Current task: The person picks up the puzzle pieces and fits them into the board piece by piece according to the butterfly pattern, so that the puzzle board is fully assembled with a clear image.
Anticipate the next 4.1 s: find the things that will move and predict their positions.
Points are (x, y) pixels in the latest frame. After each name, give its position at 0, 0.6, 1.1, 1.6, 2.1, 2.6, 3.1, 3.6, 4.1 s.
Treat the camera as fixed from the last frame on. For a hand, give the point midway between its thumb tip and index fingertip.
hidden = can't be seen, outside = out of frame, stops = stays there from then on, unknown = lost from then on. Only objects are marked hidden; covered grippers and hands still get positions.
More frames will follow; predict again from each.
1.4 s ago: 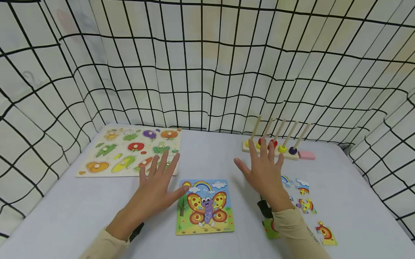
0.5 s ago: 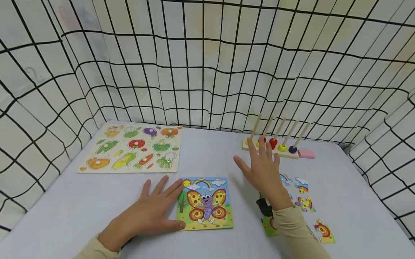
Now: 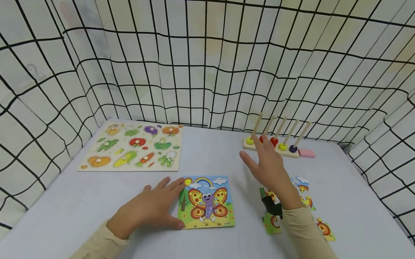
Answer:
sun corner puzzle piece: hidden (263, 175) (263, 175) (263, 174) (262, 174) (263, 173) (248, 171) (230, 175) (212, 179)
right hand: (238, 144) (256, 153) (255, 169) (253, 175) (254, 172) (255, 166) (242, 164) (225, 168) (206, 173)

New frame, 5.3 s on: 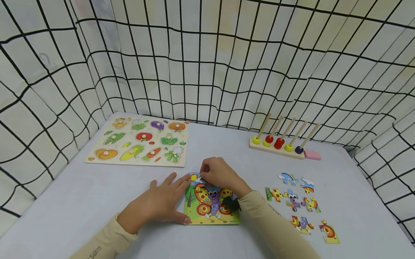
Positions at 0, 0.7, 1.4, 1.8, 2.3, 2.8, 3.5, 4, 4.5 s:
right hand: (194, 175) (191, 179) (190, 184) (190, 183) (191, 183) (194, 179) (237, 171) (262, 173) (275, 175)

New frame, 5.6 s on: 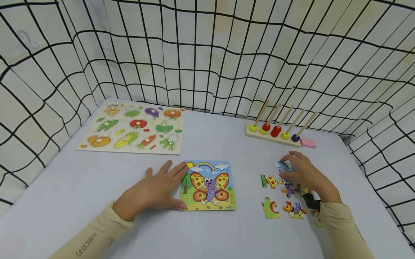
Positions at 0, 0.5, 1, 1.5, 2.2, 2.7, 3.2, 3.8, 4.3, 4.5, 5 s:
blue rainbow puzzle piece: (283, 166) (282, 164) (282, 164) (282, 164) (281, 165) (282, 164) (284, 166) (284, 165) (285, 166) (284, 166) (274, 162)
right hand: (270, 168) (269, 165) (267, 167) (267, 167) (266, 167) (269, 163) (272, 165) (274, 163) (281, 163) (281, 163) (269, 158)

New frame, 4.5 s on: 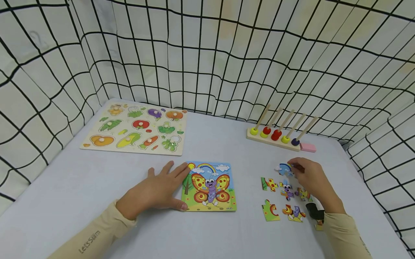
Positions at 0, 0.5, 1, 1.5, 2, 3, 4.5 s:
blue rainbow puzzle piece: (284, 169) (275, 165) (254, 160) (238, 161) (223, 163) (207, 169) (205, 168)
right hand: (281, 166) (269, 161) (248, 156) (233, 157) (218, 158) (202, 165) (202, 167)

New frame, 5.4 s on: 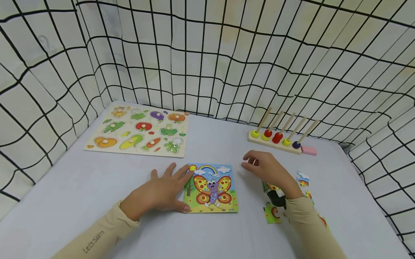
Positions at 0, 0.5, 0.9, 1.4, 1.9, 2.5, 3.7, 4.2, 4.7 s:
right hand: (234, 163) (250, 166) (263, 164) (277, 164) (285, 166) (290, 172) (288, 179) stops

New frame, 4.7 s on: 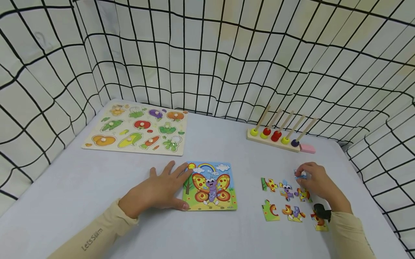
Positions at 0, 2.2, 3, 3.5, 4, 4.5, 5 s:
cloud and wing tip puzzle piece: (302, 175) (295, 171) (272, 165) (261, 166) (250, 166) (239, 167) (233, 168)
right hand: (287, 179) (287, 167) (265, 160) (253, 160) (241, 160) (231, 160) (225, 162)

